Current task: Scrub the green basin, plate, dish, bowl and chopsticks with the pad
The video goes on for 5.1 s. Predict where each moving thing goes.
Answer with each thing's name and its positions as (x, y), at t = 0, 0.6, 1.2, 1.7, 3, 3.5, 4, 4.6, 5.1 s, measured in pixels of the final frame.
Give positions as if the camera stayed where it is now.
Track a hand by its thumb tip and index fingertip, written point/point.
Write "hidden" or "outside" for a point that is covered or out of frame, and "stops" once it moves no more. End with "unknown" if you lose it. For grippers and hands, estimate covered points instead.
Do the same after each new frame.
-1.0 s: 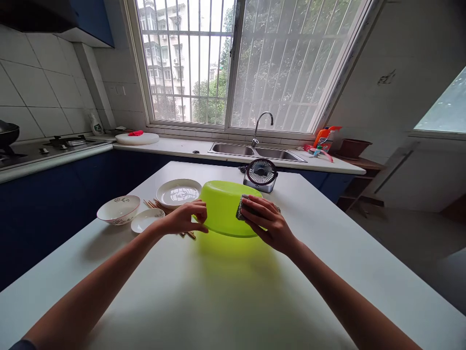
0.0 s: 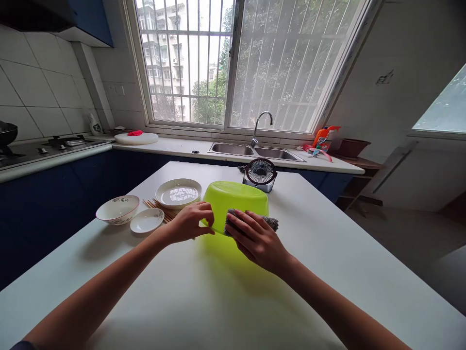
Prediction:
gray scouring pad: (246, 223) (244, 205) (244, 216) (245, 206) (247, 222) (243, 203) (244, 217) (245, 217) (244, 200)
left hand: (216, 231)/(210, 227) (215, 234)/(205, 229) (213, 231)/(203, 227) (210, 229)/(200, 225) (220, 235)/(210, 231) (217, 236)/(207, 231) (214, 232)/(204, 228) (211, 229)/(202, 224) (207, 231)/(199, 226)
right hand: (237, 237)/(224, 227) (244, 215)/(232, 206) (243, 228)/(231, 218) (250, 217)/(238, 208) (236, 239)/(225, 226) (243, 214)/(232, 203) (242, 228)/(227, 220) (244, 230)/(231, 223) (247, 212)/(236, 202)

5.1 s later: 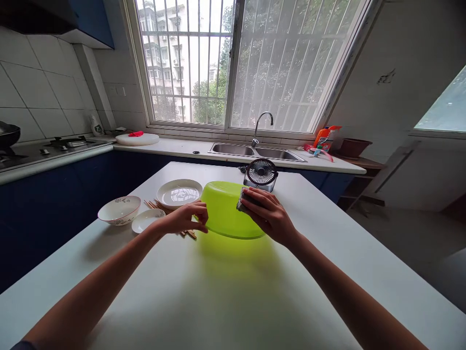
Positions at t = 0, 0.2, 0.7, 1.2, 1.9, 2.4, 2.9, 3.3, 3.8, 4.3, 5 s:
gray scouring pad: (247, 199) (247, 201) (253, 219) (251, 222) (245, 201) (248, 215) (246, 202) (247, 203) (247, 206) (249, 207) (251, 219)
left hand: (210, 230)/(201, 225) (210, 229)/(201, 224) (209, 226)/(201, 221) (216, 233)/(212, 227) (219, 236)/(210, 233) (218, 230)/(209, 228) (216, 232)/(206, 229) (213, 228)/(203, 224) (210, 229)/(201, 224) (208, 226)/(200, 222) (207, 221)/(205, 221)
right hand: (250, 211)/(239, 201) (251, 212)/(241, 202) (249, 234)/(239, 227) (243, 236)/(230, 226) (246, 212)/(235, 201) (246, 229)/(233, 220) (249, 212)/(237, 203) (250, 214)/(238, 205) (250, 217)/(238, 208) (255, 218)/(243, 208) (246, 233)/(235, 225)

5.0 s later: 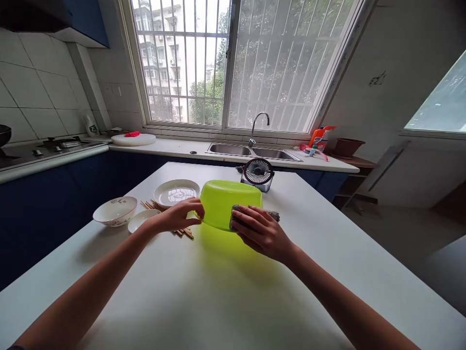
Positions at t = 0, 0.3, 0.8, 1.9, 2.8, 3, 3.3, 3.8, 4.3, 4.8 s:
gray scouring pad: (246, 218) (247, 218) (241, 206) (243, 193) (244, 215) (240, 216) (240, 215) (240, 203) (240, 206) (243, 210)
left hand: (203, 221)/(202, 221) (212, 231)/(210, 225) (215, 231)/(206, 230) (207, 231)/(199, 226) (205, 218)/(205, 218) (211, 229)/(208, 223) (213, 229)/(207, 227) (211, 228)/(203, 226) (210, 231)/(202, 229) (208, 227)/(200, 225)
right hand: (241, 231)/(230, 224) (236, 232)/(224, 223) (240, 219)/(228, 208) (248, 204)/(237, 192) (235, 229)/(224, 220) (230, 229)/(219, 219) (231, 230)/(220, 220) (239, 214)/(229, 206) (241, 217)/(229, 209) (245, 221)/(234, 215)

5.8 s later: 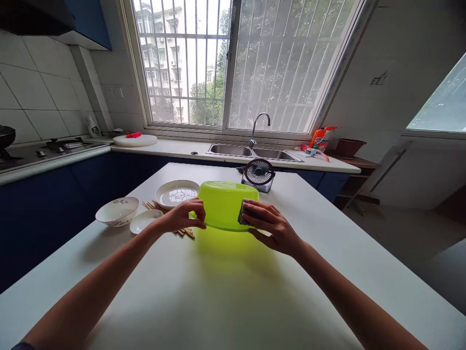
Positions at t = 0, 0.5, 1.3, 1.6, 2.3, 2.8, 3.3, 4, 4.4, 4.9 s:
gray scouring pad: (248, 212) (250, 215) (244, 216) (244, 197) (245, 214) (247, 199) (248, 215) (246, 219) (242, 207) (244, 214)
left hand: (209, 226)/(200, 223) (205, 220)/(201, 218) (217, 228)/(210, 226) (216, 234)/(207, 230) (214, 226)/(205, 223) (212, 227)/(202, 224) (207, 220)/(199, 217) (218, 229)/(211, 226) (217, 233)/(208, 230) (214, 230)/(206, 226)
right hand: (251, 228)/(241, 217) (247, 228)/(236, 221) (235, 231)/(224, 219) (247, 207)/(236, 195) (247, 225)/(233, 216) (252, 208)/(242, 197) (246, 229)/(235, 221) (234, 232)/(219, 223) (239, 218)/(225, 209) (241, 227)/(228, 218)

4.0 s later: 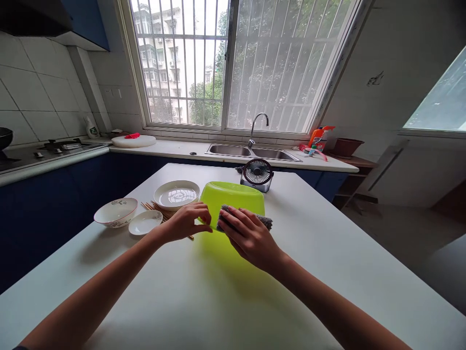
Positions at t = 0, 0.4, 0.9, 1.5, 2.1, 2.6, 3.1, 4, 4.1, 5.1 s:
gray scouring pad: (242, 220) (238, 208) (240, 215) (239, 202) (243, 218) (243, 217) (237, 215) (242, 220) (239, 210) (244, 219)
left hand: (214, 230)/(208, 226) (213, 234)/(205, 231) (210, 231)/(203, 227) (208, 236)/(201, 230) (207, 229)/(199, 224) (208, 225)/(206, 223) (213, 231)/(206, 229) (211, 229)/(202, 226) (210, 232)/(202, 228) (205, 224)/(201, 222)
right hand: (230, 232)/(215, 224) (235, 219)/(221, 210) (237, 227)/(224, 219) (241, 210)/(229, 200) (240, 235)/(230, 223) (236, 230)/(223, 221) (234, 227)/(222, 217) (239, 233)/(225, 226) (242, 221)/(229, 213) (239, 233)/(228, 224)

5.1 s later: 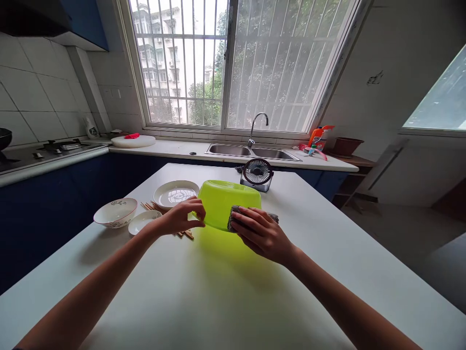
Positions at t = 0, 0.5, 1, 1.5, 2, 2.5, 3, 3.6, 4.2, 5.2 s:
green plastic basin: (229, 206) (231, 208) (230, 214) (230, 208) (233, 211) (228, 216) (223, 217) (223, 219) (224, 222) (218, 216)
gray scouring pad: (246, 219) (244, 220) (247, 200) (246, 221) (246, 234) (251, 230) (230, 201) (239, 210) (240, 216) (216, 204)
left hand: (207, 223)/(203, 222) (213, 230)/(207, 229) (213, 239)/(205, 237) (212, 232)/(204, 230) (213, 230)/(209, 231) (209, 241)/(207, 244) (206, 244)/(200, 241) (206, 246)/(198, 225) (208, 257)/(198, 213) (196, 242)/(199, 238)
right hand: (242, 232)/(231, 224) (237, 236)/(224, 226) (250, 207)/(239, 196) (248, 234)/(233, 227) (249, 250)/(238, 240) (250, 243)/(238, 238) (232, 208)/(223, 198) (241, 219)/(230, 204) (241, 225)/(230, 209) (216, 210)/(204, 203)

